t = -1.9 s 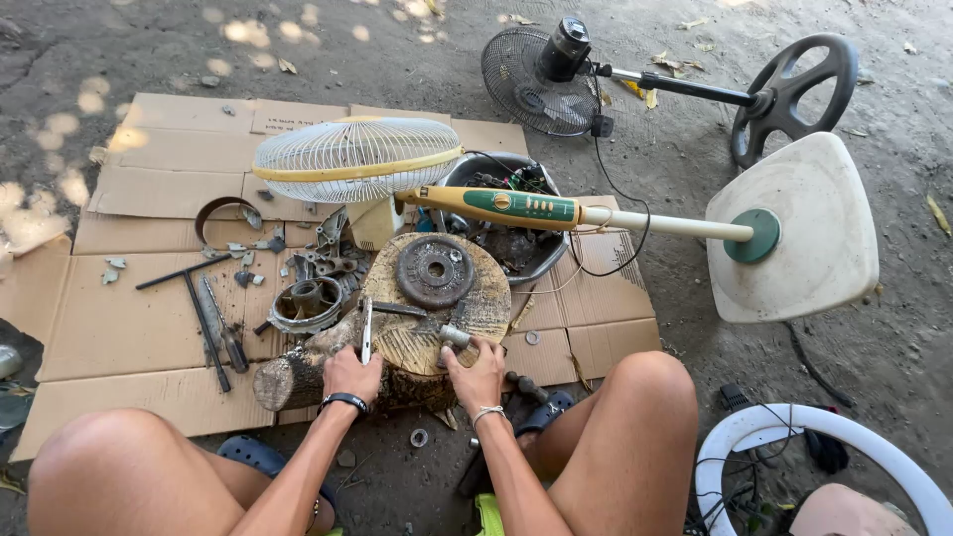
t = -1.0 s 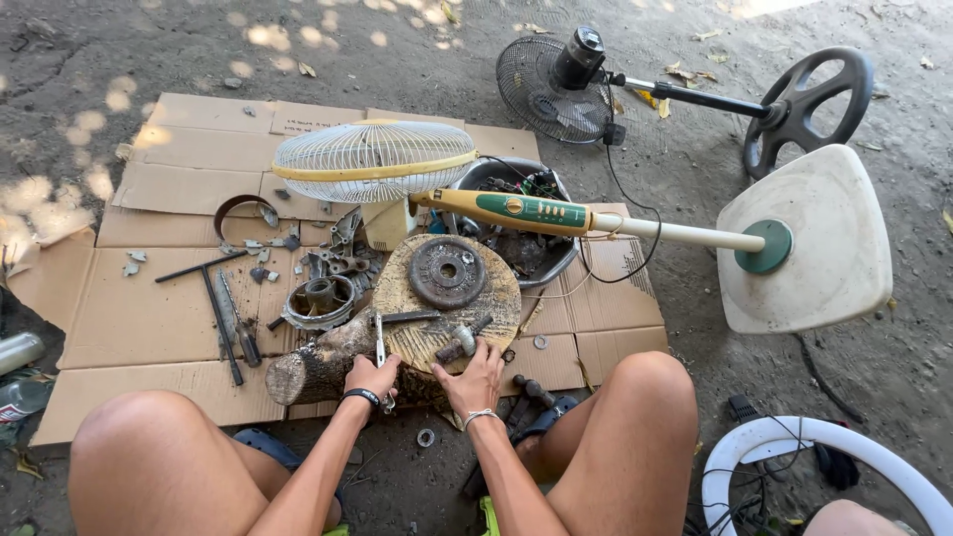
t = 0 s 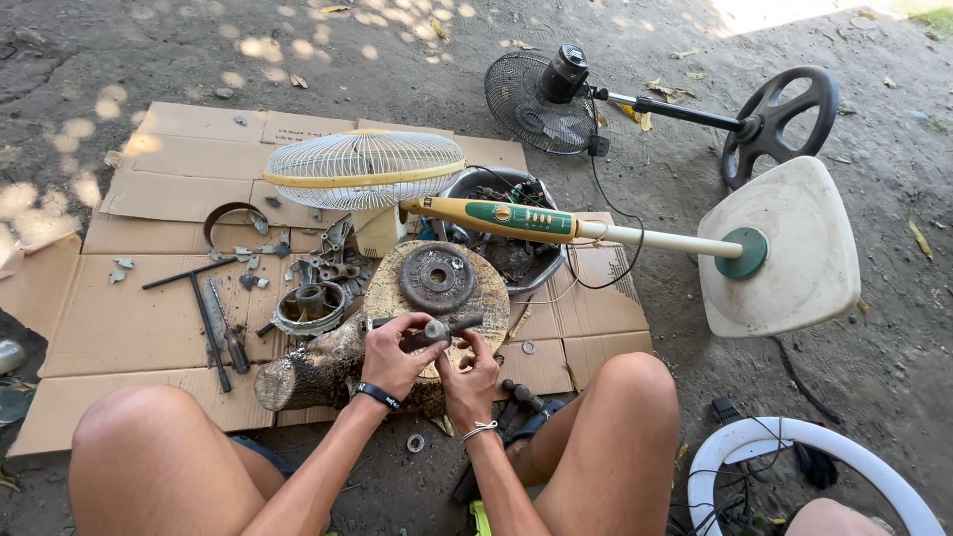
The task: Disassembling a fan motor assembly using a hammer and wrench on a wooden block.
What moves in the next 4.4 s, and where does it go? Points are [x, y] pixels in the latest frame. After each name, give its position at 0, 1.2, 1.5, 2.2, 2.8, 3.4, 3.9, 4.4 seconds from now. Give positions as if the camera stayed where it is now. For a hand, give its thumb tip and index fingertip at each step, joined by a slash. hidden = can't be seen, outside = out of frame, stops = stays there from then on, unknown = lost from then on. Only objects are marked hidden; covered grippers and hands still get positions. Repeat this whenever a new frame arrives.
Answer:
locking pliers clamping a flat chisel: [369, 325] [369, 325] [369, 325] [369, 325] [369, 325] [369, 325] [375, 335] [380, 341]
dark metal shaft with silver sleeve: [435, 332] [437, 337] [435, 342] [430, 349] [431, 350] [436, 347] [443, 310] [443, 288]
left hand: [447, 346]/[434, 322] [450, 350]/[436, 329] [445, 344]/[431, 322] [437, 348]/[425, 333] [435, 345]/[427, 349] [451, 356]/[429, 339] [415, 302]/[402, 303] [393, 358]/[392, 375]
right hand: [438, 348]/[451, 329] [462, 336]/[480, 328] [476, 326]/[475, 325] [492, 316]/[462, 337] [487, 312]/[466, 353] [486, 310]/[461, 327] [470, 316]/[469, 318] [449, 287]/[459, 285]

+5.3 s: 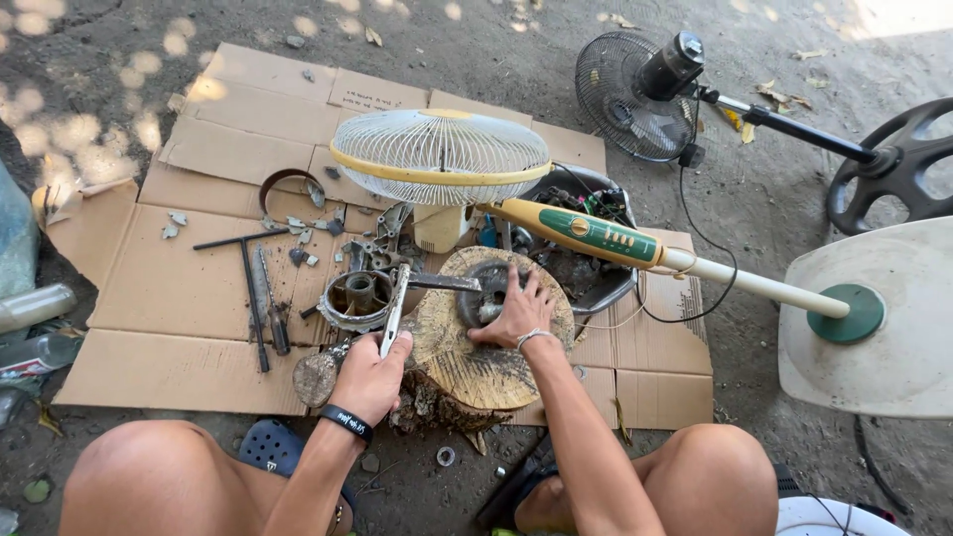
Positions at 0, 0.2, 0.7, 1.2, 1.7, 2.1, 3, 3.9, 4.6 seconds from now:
locking pliers clamping a flat chisel: [396, 308] [400, 310] [428, 342] [446, 349] [445, 343] [451, 345] [458, 344] stops
dark metal shaft with silver sleeve: [490, 301] [479, 337] [469, 366] [459, 362] [466, 351] stops
round iron weight plate: [490, 295] [479, 327] [481, 354] stops
ball-peen hammer with black handle: [520, 476] [520, 476] [520, 476] [520, 476] [520, 476] [520, 476] [520, 476] [520, 476] [573, 456]
left hand: [406, 340]/[402, 359] [419, 339]/[401, 354] [430, 378]/[398, 363] [445, 378]/[414, 363] [442, 376]/[413, 357] [448, 374]/[419, 353] [454, 370]/[425, 341] [448, 373]/[430, 338] [459, 384]/[432, 344]
right hand: [467, 337]/[515, 262] [451, 366]/[507, 292] [459, 382]/[486, 365] [455, 382]/[471, 381] [476, 368]/[482, 354] [472, 368]/[479, 355] [516, 377]/[530, 353] [473, 448]/[504, 467] [479, 451]/[509, 481]

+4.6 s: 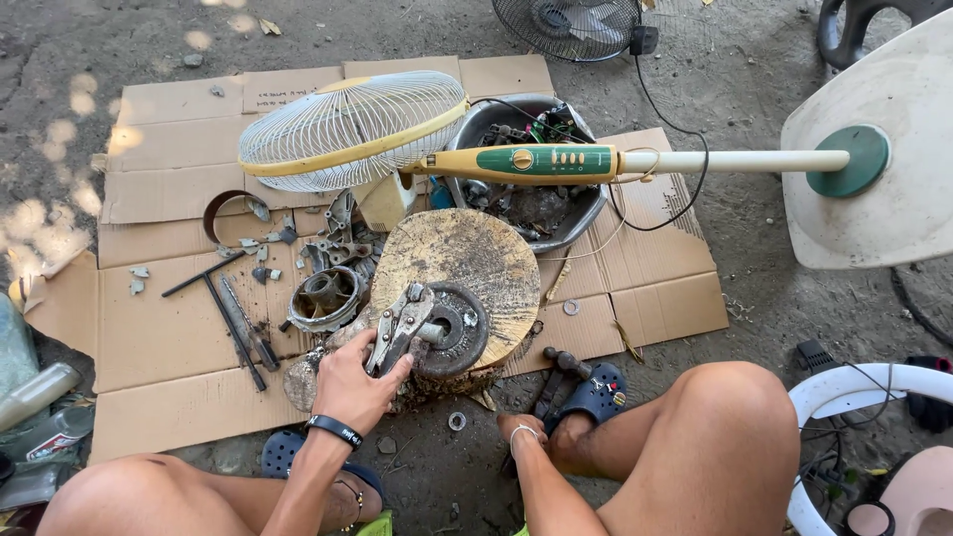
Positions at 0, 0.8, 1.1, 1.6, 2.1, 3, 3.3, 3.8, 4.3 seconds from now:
locking pliers clamping a flat chisel: [399, 328] [394, 316] [383, 318] [390, 308] [399, 313] stops
ball-peen hammer with black handle: [542, 402] [537, 384] [542, 394] [552, 464] outside outside outside outside [255, 505]
left hand: [406, 364]/[374, 332] [404, 352]/[384, 333] [390, 353]/[366, 330] [393, 347]/[359, 311] [402, 348]/[381, 320] [394, 347]/[365, 320] [408, 344]/[380, 326] [392, 352]/[375, 344] [385, 359]/[374, 345]
right hand: [503, 414]/[540, 434] [517, 399]/[536, 411] [525, 395]/[541, 413] [520, 386]/[516, 396] [576, 330]/[583, 353] [558, 344]/[563, 352] [532, 355]/[535, 367] [494, 386]/[501, 381] [421, 328]/[425, 345]

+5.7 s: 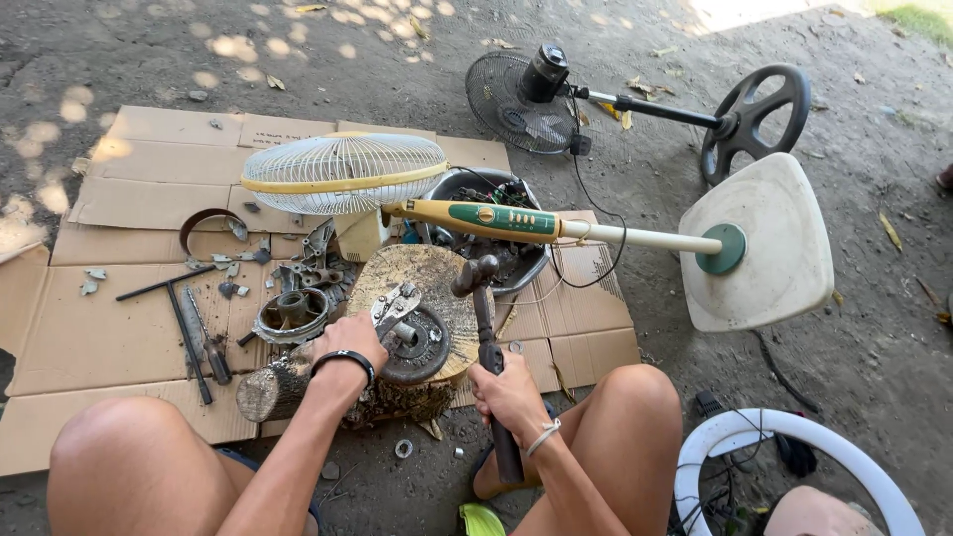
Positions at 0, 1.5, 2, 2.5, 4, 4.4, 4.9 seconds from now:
locking pliers clamping a flat chisel: [393, 310] [384, 298] [392, 297] [399, 301] [372, 302] [383, 314] [382, 317]
ball-peen hammer with black handle: [490, 357] [508, 341] [502, 345] [526, 316] [473, 349] [456, 362] [455, 363]
left hand: [371, 345]/[364, 334] [361, 329]/[352, 315] [368, 332]/[359, 317] [370, 332]/[364, 321] [347, 337]/[336, 322] [357, 345]/[352, 327] [355, 353]/[347, 334]
right hand: [473, 372]/[478, 381] [486, 349]/[493, 359] [479, 353]/[488, 362] [492, 324]/[497, 338] [457, 362]/[460, 368] [442, 376]/[444, 384] [444, 380]/[447, 388]

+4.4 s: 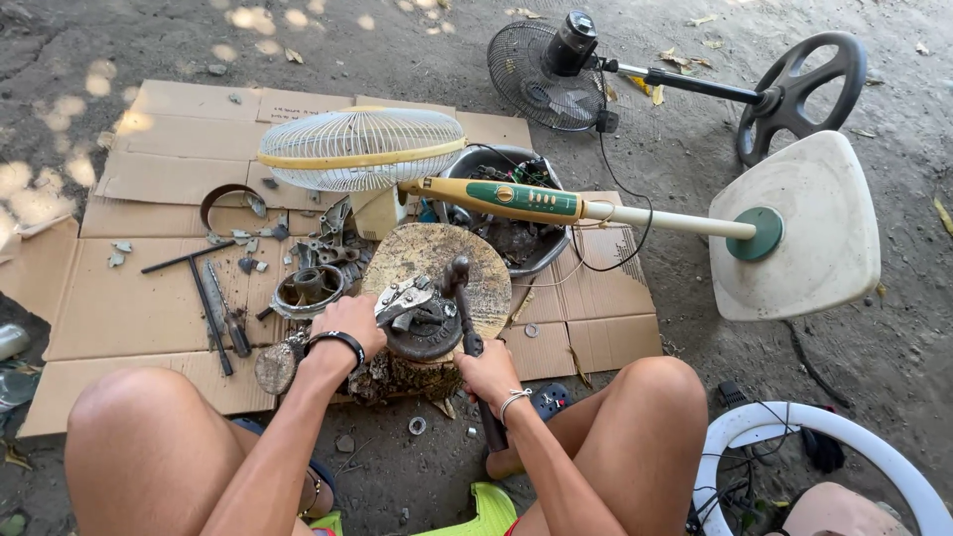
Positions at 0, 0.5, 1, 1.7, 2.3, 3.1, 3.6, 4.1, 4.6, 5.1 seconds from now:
locking pliers clamping a flat chisel: [401, 299] [399, 301] [401, 296] [384, 303] [380, 294] [397, 298] [400, 296] [407, 294] [408, 296] [399, 290]
ball-peen hammer with black handle: [474, 348] [473, 349] [475, 372] [466, 355] [467, 355] [470, 347] [472, 348] [514, 311] [530, 244] [501, 365]
left hand: [374, 330]/[370, 311] [373, 338]/[365, 318] [377, 332]/[368, 313] [361, 337]/[350, 322] [356, 334]/[347, 318] [370, 339]/[365, 314] [373, 334]/[365, 317] [383, 333]/[373, 317] [376, 328]/[373, 324] [378, 333]/[365, 321]
right hand: [459, 362]/[462, 370] [461, 365]/[465, 374] [468, 396]/[476, 402] [459, 373]/[463, 382] [456, 372]/[461, 376] [464, 366]/[467, 372] [463, 366]/[466, 373] [493, 326]/[493, 333] [491, 248]/[491, 282] [490, 381]/[495, 388]

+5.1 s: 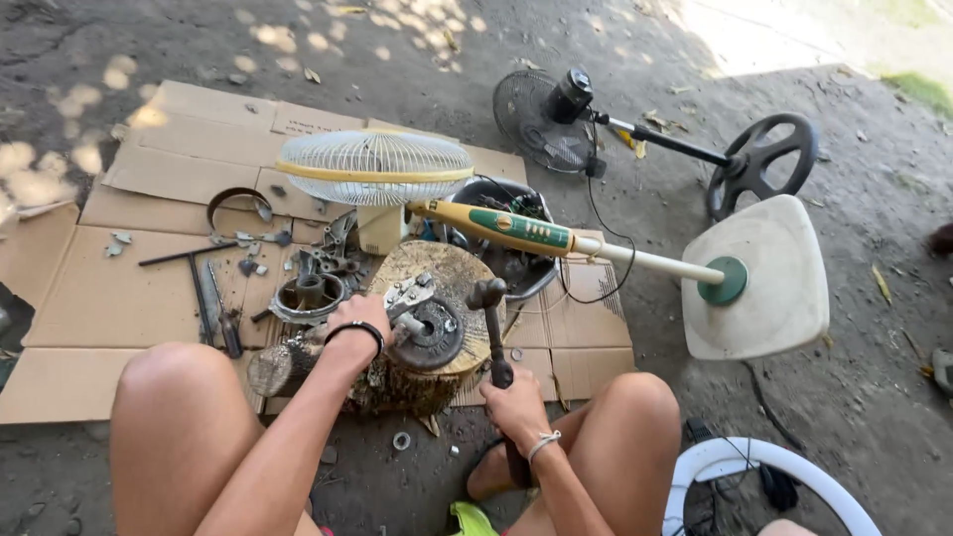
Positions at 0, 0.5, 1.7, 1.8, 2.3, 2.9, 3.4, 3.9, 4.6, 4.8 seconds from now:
locking pliers clamping a flat chisel: [407, 296] [416, 302] [414, 293] [413, 296] [414, 296] [415, 312] [388, 294] [372, 287] [374, 288] [384, 293]
dark metal shaft with silver sleeve: [410, 325] [410, 325] [410, 325] [410, 325] [410, 325] [410, 325] [410, 325] [410, 325] [397, 362] [420, 351]
ball-peen hammer with black handle: [500, 374] [522, 324] [531, 334] [554, 301] [490, 309] [495, 359] [472, 360] [457, 348] [458, 335] [458, 335]
left hand: [383, 334]/[370, 322] [382, 321]/[382, 324] [388, 325]/[378, 320] [385, 320]/[379, 319] [378, 320]/[380, 323] [387, 339]/[382, 334] [363, 334]/[358, 318] [344, 334]/[341, 313] [348, 332]/[346, 314] [366, 331]/[353, 319]
right hand: [488, 388]/[494, 394] [499, 329]/[502, 342] [507, 350]/[519, 351] [526, 311]/[531, 325] [472, 309]/[476, 325] [480, 375]/[482, 382] [465, 376]/[468, 378] [451, 364]/[467, 357] [415, 344]/[410, 331] [445, 330]/[441, 320]

